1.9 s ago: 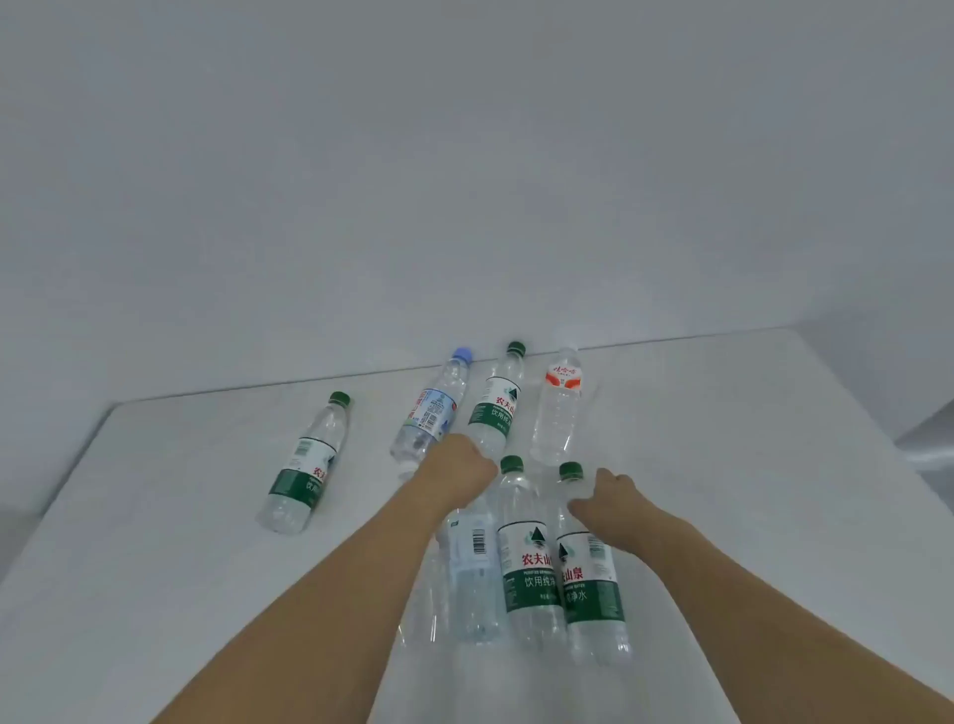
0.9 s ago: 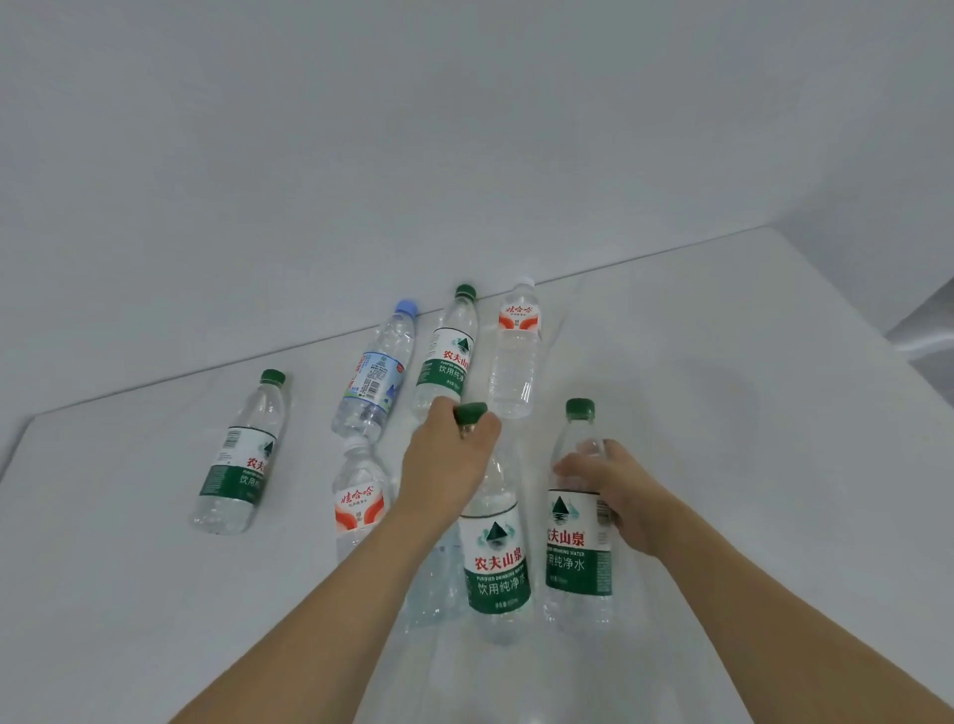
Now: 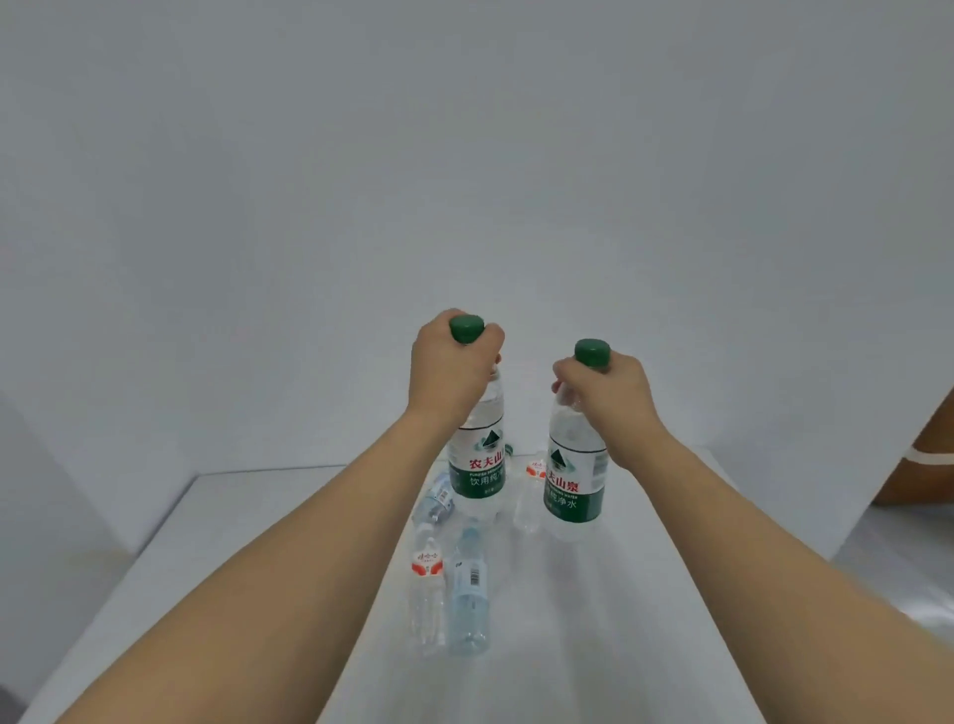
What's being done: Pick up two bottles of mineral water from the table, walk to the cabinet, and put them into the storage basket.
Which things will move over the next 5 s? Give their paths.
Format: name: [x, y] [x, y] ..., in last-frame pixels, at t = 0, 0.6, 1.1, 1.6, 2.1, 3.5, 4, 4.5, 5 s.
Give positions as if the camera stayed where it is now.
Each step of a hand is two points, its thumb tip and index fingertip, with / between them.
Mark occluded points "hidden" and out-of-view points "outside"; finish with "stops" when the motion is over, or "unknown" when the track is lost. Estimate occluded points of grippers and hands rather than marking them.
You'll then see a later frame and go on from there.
green-label water bottle: [477, 436] [271, 448] outside hidden hidden hidden hidden hidden outside
green-label water bottle: [577, 451] [424, 424] outside hidden hidden hidden hidden outside outside
left hand: [494, 335]/[487, 345] [295, 311]/[289, 326] outside unknown
right hand: [559, 369]/[559, 386] [412, 320]/[412, 338] outside outside unknown

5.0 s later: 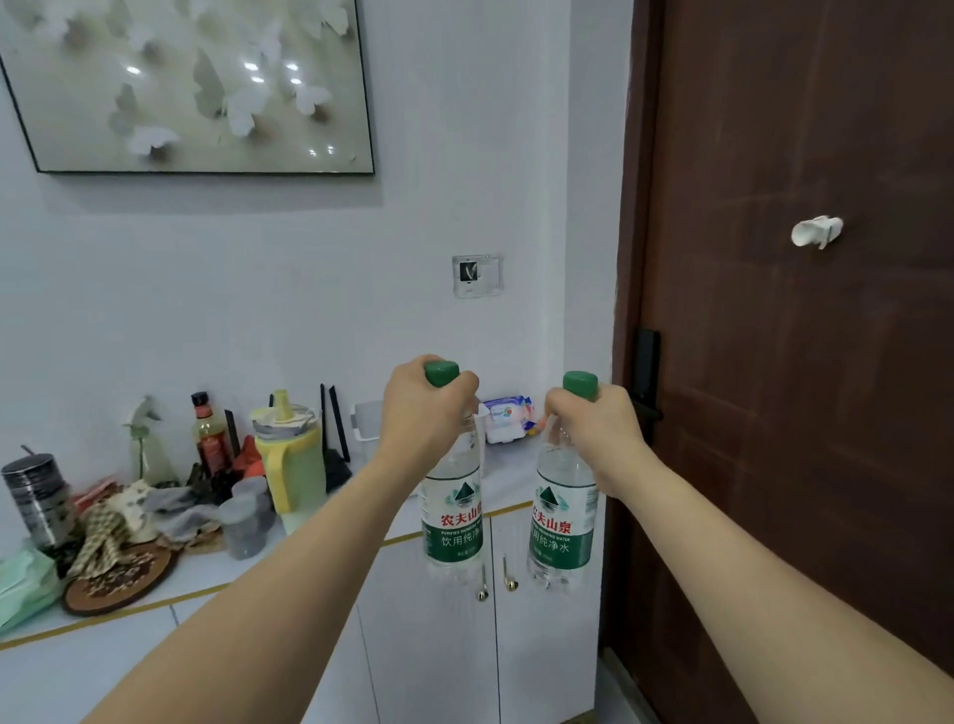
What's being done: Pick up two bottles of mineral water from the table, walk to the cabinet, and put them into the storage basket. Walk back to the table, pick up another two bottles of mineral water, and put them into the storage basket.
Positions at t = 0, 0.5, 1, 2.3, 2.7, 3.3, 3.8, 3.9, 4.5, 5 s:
green-label water bottle: [452, 485] [403, 357] [417, 335] [432, 393] [433, 394] [427, 374] [427, 374] [427, 374] hidden hidden
green-label water bottle: [563, 493] [451, 343] [456, 328] [447, 377] [449, 379] [443, 355] [443, 355] [443, 355] hidden hidden
left hand: [464, 383]/[462, 392] [418, 319]/[418, 325] [414, 312]/[413, 317] [432, 405]/[432, 386] [432, 400]/[431, 388] [449, 350]/[440, 339] [508, 340]/[509, 324] [524, 344]/[526, 327] [739, 397]/[762, 369] outside
right hand: [550, 408]/[551, 418] [477, 328]/[476, 331] [457, 319]/[455, 323] [439, 376]/[445, 383] [439, 380]/[445, 380] [488, 348]/[500, 338] [547, 352]/[566, 338] [564, 357]/[584, 342] [795, 445]/[857, 435] unknown

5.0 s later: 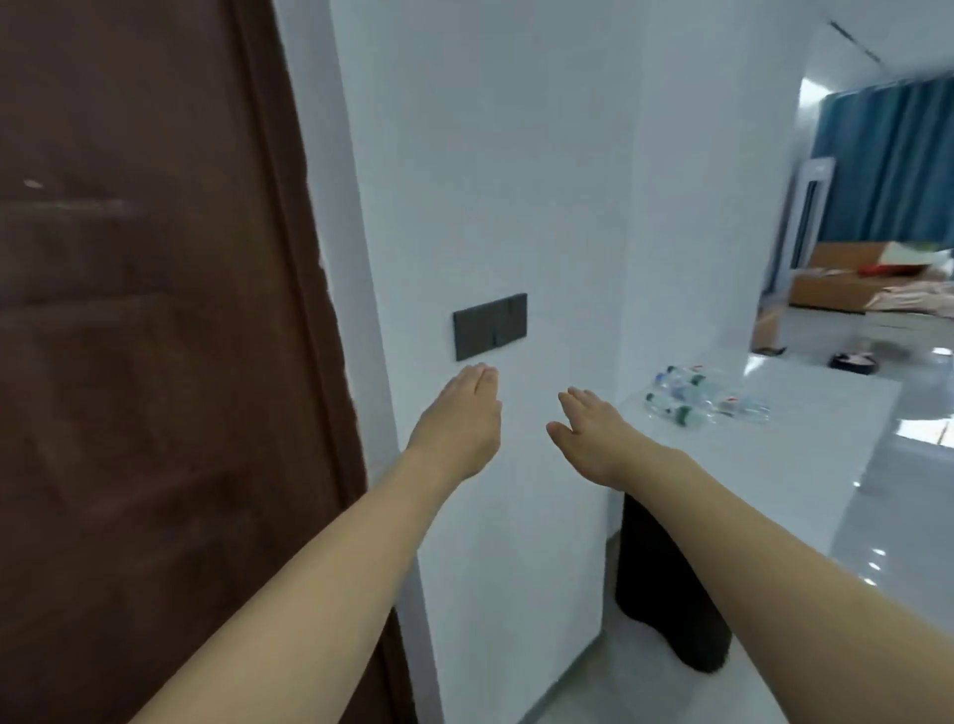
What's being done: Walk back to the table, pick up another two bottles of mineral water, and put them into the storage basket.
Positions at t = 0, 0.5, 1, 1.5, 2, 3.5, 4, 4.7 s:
left hand: [490, 394]/[485, 357] [794, 397]/[795, 357] [890, 364]/[881, 334] [921, 324]/[914, 302] outside [878, 261]/[867, 255] [767, 278]/[749, 273] [719, 363]/[719, 371]
right hand: [556, 420]/[564, 416] [878, 433]/[893, 408] outside outside outside [907, 267]/[904, 267] [798, 280]/[787, 278] [740, 365]/[737, 370]

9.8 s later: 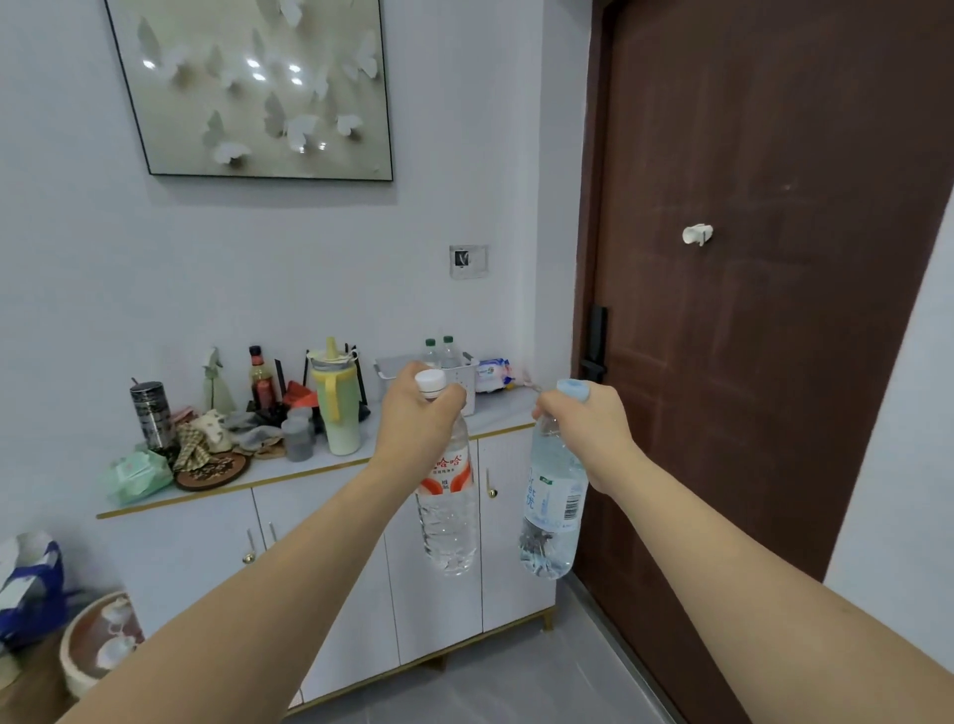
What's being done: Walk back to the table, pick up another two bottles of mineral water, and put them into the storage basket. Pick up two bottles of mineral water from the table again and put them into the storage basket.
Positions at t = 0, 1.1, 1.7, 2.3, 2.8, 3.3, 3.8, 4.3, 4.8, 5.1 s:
red-label water bottle with white cap: [444, 482] [412, 301] [403, 314] [397, 351] [399, 348] [398, 321] [398, 321] hidden hidden hidden
pale blue water bottle: [556, 485] [448, 317] [419, 326] [414, 360] [413, 356] [413, 356] [413, 356] hidden hidden hidden
left hand: [455, 392]/[444, 392] [407, 292]/[402, 292] [393, 318]/[390, 313] [385, 354]/[388, 348] [384, 344]/[387, 340] [429, 309]/[424, 306] [509, 301]/[509, 294] [641, 316]/[650, 302] [886, 405]/[939, 391] outside
right hand: [540, 408]/[544, 414] [447, 280]/[452, 285] [406, 317]/[409, 315] [408, 355]/[407, 349] [409, 348]/[406, 335] [459, 316]/[467, 303] [541, 316]/[557, 302] [668, 341]/[702, 326] [920, 494]/outside outside

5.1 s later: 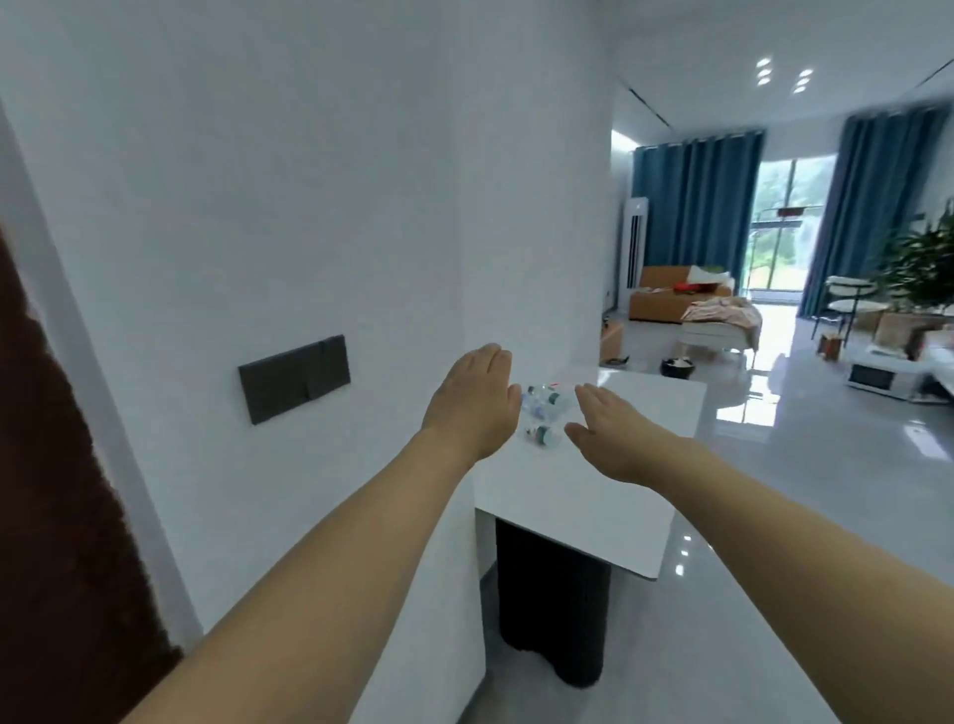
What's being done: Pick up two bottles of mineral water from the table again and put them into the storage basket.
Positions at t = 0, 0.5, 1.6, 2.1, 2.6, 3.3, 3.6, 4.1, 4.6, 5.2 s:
left hand: [513, 379]/[502, 347] [668, 361]/[654, 338] [692, 317]/[685, 310] [717, 298]/[711, 298] [727, 293]/[721, 293] [669, 284]/[662, 282] [625, 290]/[614, 289] [574, 316]/[560, 319] [541, 375]/[531, 382] [528, 424]/[517, 427]
right hand: [570, 420]/[581, 388] [726, 395]/[738, 364] [739, 333]/[748, 319] [779, 314]/[783, 303] [767, 302]/[769, 293] [698, 292]/[697, 290] [652, 294]/[647, 293] [590, 318]/[578, 314] [559, 368]/[553, 372] [525, 405]/[530, 403]

